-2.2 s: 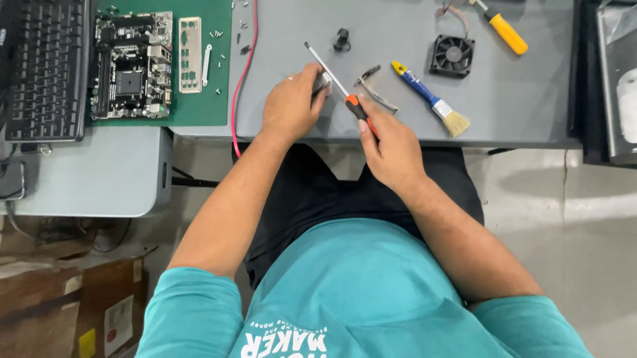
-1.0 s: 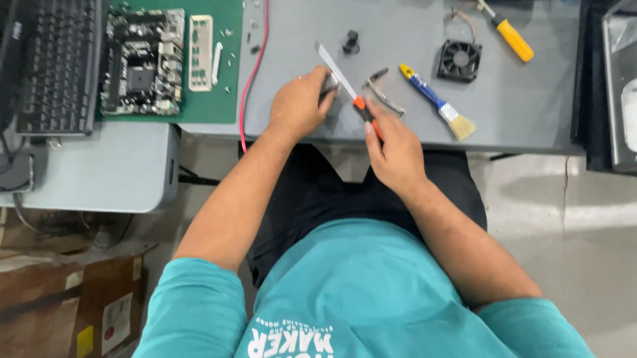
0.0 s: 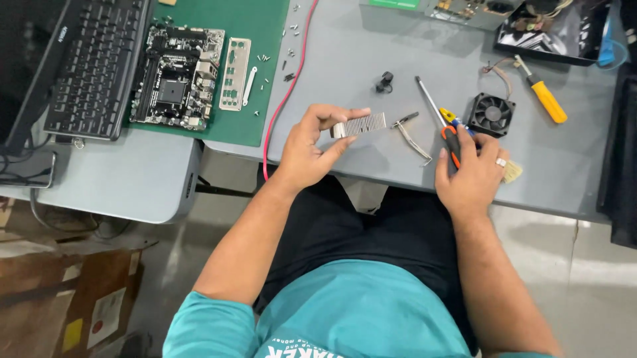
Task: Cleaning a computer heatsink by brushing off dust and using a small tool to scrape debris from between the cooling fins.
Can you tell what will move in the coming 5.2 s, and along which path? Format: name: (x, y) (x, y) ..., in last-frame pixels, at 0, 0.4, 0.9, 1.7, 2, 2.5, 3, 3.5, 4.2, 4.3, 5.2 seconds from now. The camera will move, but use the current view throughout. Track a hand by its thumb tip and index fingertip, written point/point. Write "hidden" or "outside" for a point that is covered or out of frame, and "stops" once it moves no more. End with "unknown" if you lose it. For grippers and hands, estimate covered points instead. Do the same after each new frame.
finned aluminum heatsink: (359, 125) (358, 118) (352, 117) (358, 120) (357, 117) (356, 115) stops
metal retention clip with black lever: (409, 139) (409, 139) (365, 129) (350, 137) (349, 140) stops
left hand: (358, 137)/(346, 122) (358, 132)/(344, 119) (352, 133)/(341, 121) (351, 138)/(341, 124) (351, 134)/(337, 127) (351, 131)/(336, 126) (351, 128)/(333, 126) (351, 132)/(337, 123) (351, 128)/(336, 122) stops
right hand: (446, 152)/(461, 127) (409, 151)/(416, 135) (363, 130)/(367, 128) (356, 131)/(354, 127) (355, 134)/(353, 129) (354, 131)/(354, 129) (350, 131)/(350, 129) (350, 135)/(354, 131) (352, 128)/(346, 136) (351, 129)/(339, 138) (349, 129)/(335, 147)

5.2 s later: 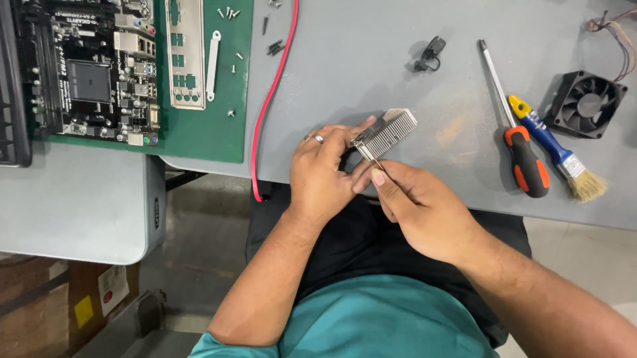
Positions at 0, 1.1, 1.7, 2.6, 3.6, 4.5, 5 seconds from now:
metal retention clip with black lever: (372, 159) (372, 158) (371, 154) (378, 151) (369, 150) (373, 141) (372, 151)
left hand: (382, 152)/(357, 148) (382, 151)/(354, 150) (377, 149)/(368, 126) (375, 146)/(360, 144) (375, 151)/(361, 136) (373, 152)/(357, 143) (382, 149)/(365, 138)
right hand: (379, 169)/(356, 191) (382, 176)/(391, 177) (383, 171)/(390, 200) (393, 168)/(400, 198) (378, 161)/(388, 196) (393, 170)/(411, 198) (389, 169)/(402, 200)

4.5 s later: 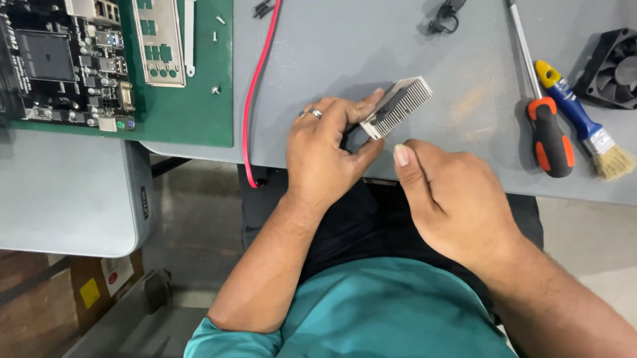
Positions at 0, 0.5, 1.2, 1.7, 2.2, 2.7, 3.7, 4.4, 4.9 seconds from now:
metal retention clip with black lever: (378, 121) (377, 133) (386, 134) (387, 134) (392, 132) (398, 128) (398, 124) (406, 123) (401, 127)
right hand: (401, 154)/(420, 185) (396, 154)/(410, 187) (402, 156)/(414, 189) (402, 155)/(411, 188) (405, 154)/(415, 188) (411, 148)/(417, 185) (410, 145)/(417, 182) (420, 145)/(425, 185) (413, 147)/(420, 182)

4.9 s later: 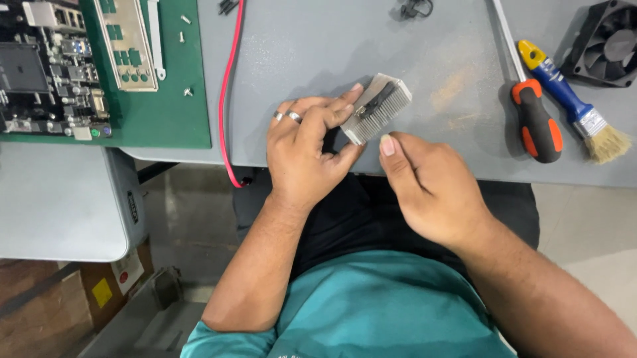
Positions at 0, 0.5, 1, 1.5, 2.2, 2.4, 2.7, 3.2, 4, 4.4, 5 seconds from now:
metal retention clip with black lever: (372, 121) (374, 120) (378, 114) (380, 114) (390, 113) (383, 110) (391, 114) (390, 108) (393, 99) (396, 98) (402, 104)
right hand: (385, 142)/(396, 177) (390, 144)/(404, 180) (392, 136)/(404, 174) (394, 131)/(405, 176) (402, 130)/(412, 176) (394, 126)/(404, 167) (409, 131)/(417, 181) (406, 126)/(413, 175) (406, 119)/(416, 159) (410, 117)/(422, 160) (419, 122)/(424, 175)

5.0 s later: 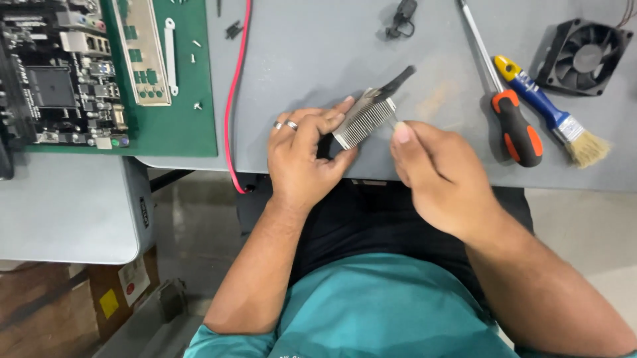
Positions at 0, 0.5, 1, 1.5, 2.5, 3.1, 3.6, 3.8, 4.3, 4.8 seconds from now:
metal retention clip with black lever: (385, 110) (370, 116) (373, 122) (367, 122) (358, 126) (346, 128) (347, 127) (351, 132) stops
left hand: (345, 143)/(331, 132) (356, 135)/(339, 127) (356, 133)/(341, 123) (356, 134)/(338, 125) (360, 132)/(336, 127) (362, 135)/(328, 131) (356, 135)/(329, 132) (358, 132)/(331, 132) stops
right hand: (400, 125)/(408, 174) (388, 125)/(389, 172) (390, 130)/(391, 184) (385, 128)/(387, 175) (377, 138)/(382, 182) (367, 138)/(372, 186) (368, 135)/(371, 182) (372, 143)/(377, 192) stops

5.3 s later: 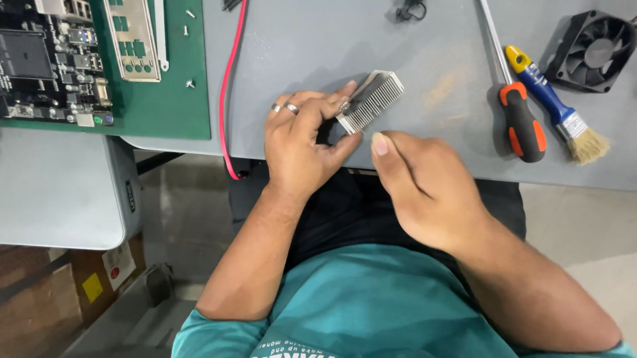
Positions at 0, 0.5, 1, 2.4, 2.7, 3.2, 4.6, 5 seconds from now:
metal retention clip with black lever: (356, 118) (355, 115) (351, 111) (366, 135) (364, 107) (357, 105) (370, 105) (363, 107)
left hand: (351, 122)/(332, 118) (362, 123)/(332, 120) (357, 125)/(332, 117) (364, 124)/(337, 118) (358, 123)/(340, 107) (357, 124)/(340, 114) (365, 127)/(340, 117) (360, 124)/(339, 116)
right hand: (379, 140)/(398, 179) (373, 125)/(376, 166) (368, 125)/(371, 161) (400, 151)/(376, 170) (383, 130)/(362, 146) (375, 127)/(371, 172) (381, 125)/(387, 173) (381, 123)/(384, 177)

